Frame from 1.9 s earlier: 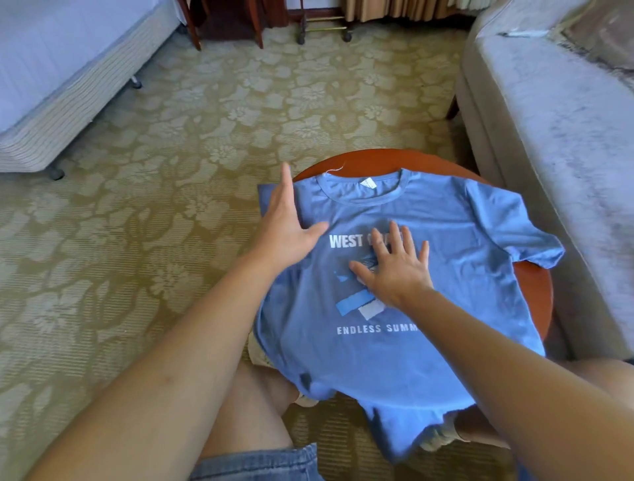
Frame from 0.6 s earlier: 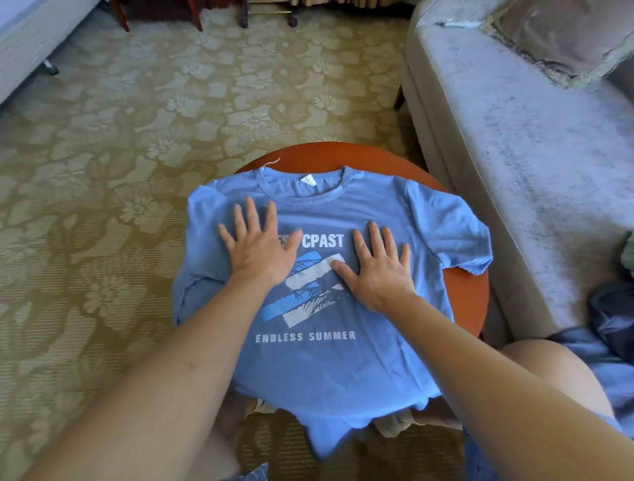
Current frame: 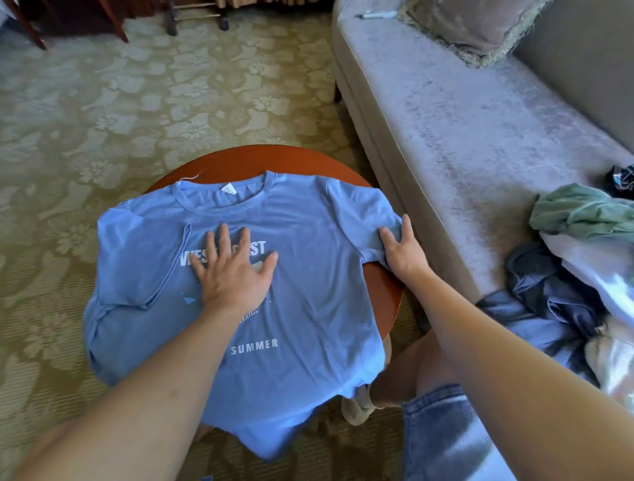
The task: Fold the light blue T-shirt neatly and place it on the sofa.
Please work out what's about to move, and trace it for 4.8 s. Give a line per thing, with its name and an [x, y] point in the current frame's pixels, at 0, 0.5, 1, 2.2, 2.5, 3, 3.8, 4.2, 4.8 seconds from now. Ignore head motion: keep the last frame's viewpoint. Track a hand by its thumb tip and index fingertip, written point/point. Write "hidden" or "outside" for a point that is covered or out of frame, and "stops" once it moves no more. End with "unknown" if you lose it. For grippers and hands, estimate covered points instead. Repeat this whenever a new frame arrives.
light blue printed T-shirt: [250, 303] [249, 302] [247, 302] [258, 278] [259, 286] [255, 297] [261, 264] [250, 274] [264, 316]
left hand: [273, 251]/[242, 225] [271, 251]/[242, 226] [268, 249]/[245, 226] [179, 267]/[149, 255] [159, 325]/[98, 314] [125, 339]/[134, 301] [167, 326]/[131, 325] [127, 324]/[122, 322] [111, 361]/[111, 300]
right hand: [382, 227]/[405, 215] [385, 209]/[383, 185] [307, 233]/[314, 207] [363, 260]/[382, 232] [366, 327]/[384, 305] [374, 294]/[373, 243] [370, 290]/[383, 276] [392, 259]/[386, 250] [410, 267]/[406, 271]

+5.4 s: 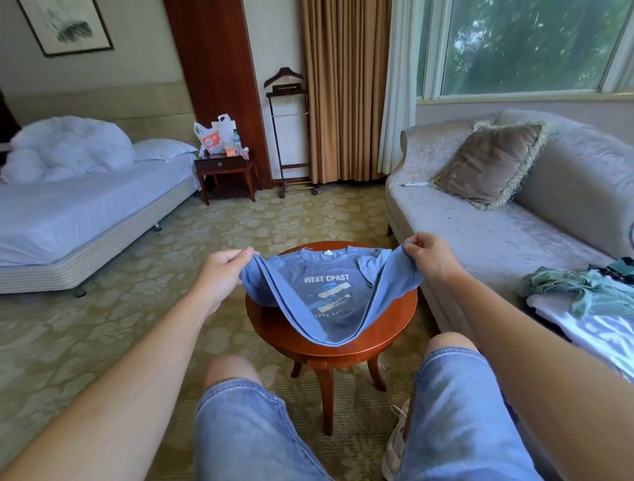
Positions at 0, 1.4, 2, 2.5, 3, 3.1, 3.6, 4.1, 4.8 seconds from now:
light blue printed T-shirt: [332, 298] [335, 299] [333, 292] [332, 292] [332, 292] [332, 292] [320, 294] [337, 284] [348, 290]
left hand: [251, 247]/[262, 254] [267, 244]/[259, 246] [295, 289]/[279, 280] [283, 292]/[265, 281] [277, 291]/[269, 276] [277, 291]/[271, 277] [271, 290]/[275, 283] [326, 258]/[322, 238] [352, 301]/[337, 284]
right hand: [406, 243]/[404, 249] [393, 234]/[393, 234] [361, 284]/[373, 276] [366, 288]/[381, 280] [366, 289]/[381, 280] [367, 289]/[381, 280] [353, 291]/[368, 281] [380, 276]/[376, 282] [392, 285]/[393, 280]

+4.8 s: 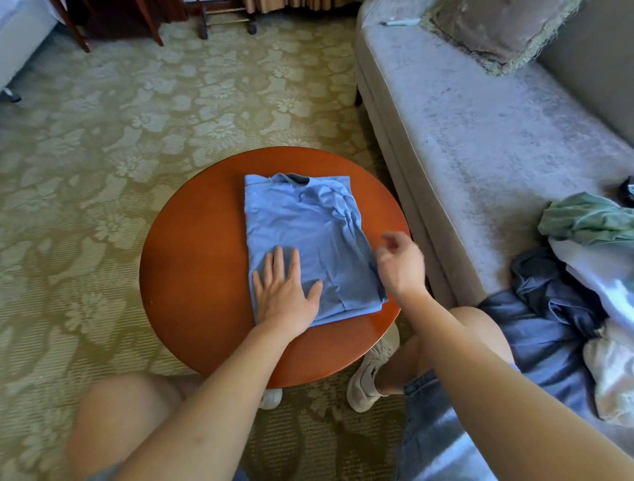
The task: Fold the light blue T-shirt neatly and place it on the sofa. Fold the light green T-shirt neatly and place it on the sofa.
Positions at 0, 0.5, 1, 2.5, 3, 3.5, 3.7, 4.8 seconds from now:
light blue printed T-shirt: [309, 250] [301, 251] [273, 248] [306, 261] [590, 318] outside outside hidden
light green T-shirt: [589, 219] [589, 219] [589, 219] [589, 219] [589, 219] [589, 219] [589, 219] outside
left hand: [317, 276]/[291, 244] [297, 286]/[271, 240] [205, 257]/[155, 232] [224, 226]/[230, 202] [522, 276]/[515, 212] outside outside [477, 213]/[464, 185]
right hand: [380, 247]/[379, 234] [324, 223]/[336, 194] [332, 227]/[348, 221] [396, 245]/[382, 216] outside outside outside [633, 227]/outside

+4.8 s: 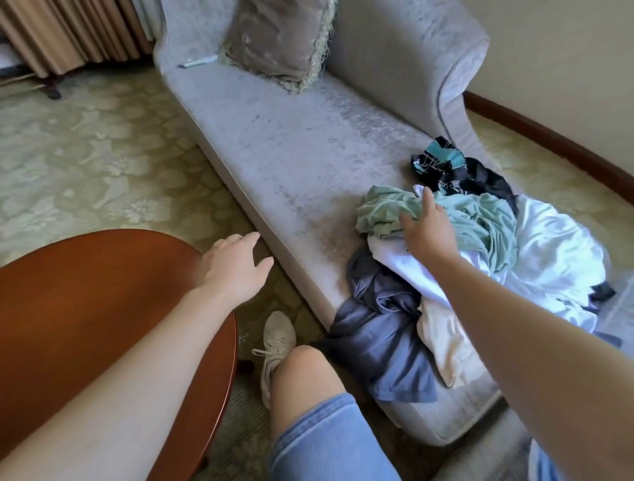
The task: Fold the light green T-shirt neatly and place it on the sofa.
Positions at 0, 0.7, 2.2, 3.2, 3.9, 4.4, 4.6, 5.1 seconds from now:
light green T-shirt: [451, 220] [468, 234] [38, 438] outside outside outside outside outside
left hand: [270, 251]/[254, 225] [177, 258]/[154, 207] outside outside outside outside outside outside
right hand: [403, 212]/[422, 189] [364, 138]/[353, 115] outside outside outside outside outside outside

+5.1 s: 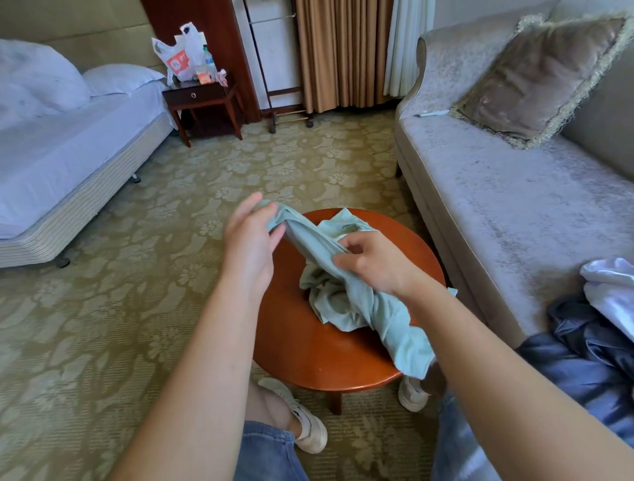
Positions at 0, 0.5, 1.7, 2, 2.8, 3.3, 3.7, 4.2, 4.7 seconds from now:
light green T-shirt: [347, 283] [295, 220] [333, 279] [328, 276] [334, 288] [339, 281] [324, 263] [304, 312] [297, 227]
left hand: [276, 209]/[263, 195] [176, 101]/[139, 94] [308, 213]/[301, 226] [275, 205]/[276, 221] [295, 223]/[301, 222] [273, 210]/[276, 215] [200, 136]/[208, 135] outside outside
right hand: [336, 257]/[341, 267] [299, 134]/[321, 152] [360, 273]/[353, 265] [374, 276]/[383, 283] [378, 235]/[384, 213] [430, 224]/[417, 224] [449, 128]/[434, 136] unknown

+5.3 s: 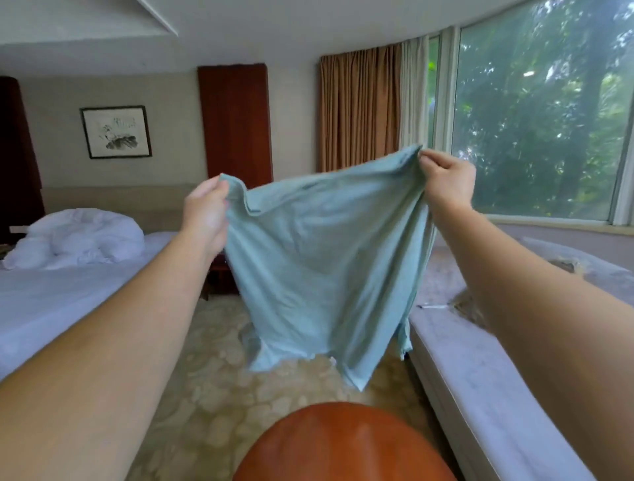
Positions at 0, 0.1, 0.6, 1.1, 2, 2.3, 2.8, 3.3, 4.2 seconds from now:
light green T-shirt: [327, 263] [328, 301] outside outside outside outside outside outside outside
left hand: [228, 184]/[227, 177] [222, 218]/[221, 209] [226, 373]/[228, 371] outside outside/[292, 478] outside outside outside outside/[271, 480]
right hand: [420, 158]/[417, 151] [434, 201]/[431, 195] [480, 383]/[473, 376] outside outside/[362, 479] outside outside outside outside/[324, 470]

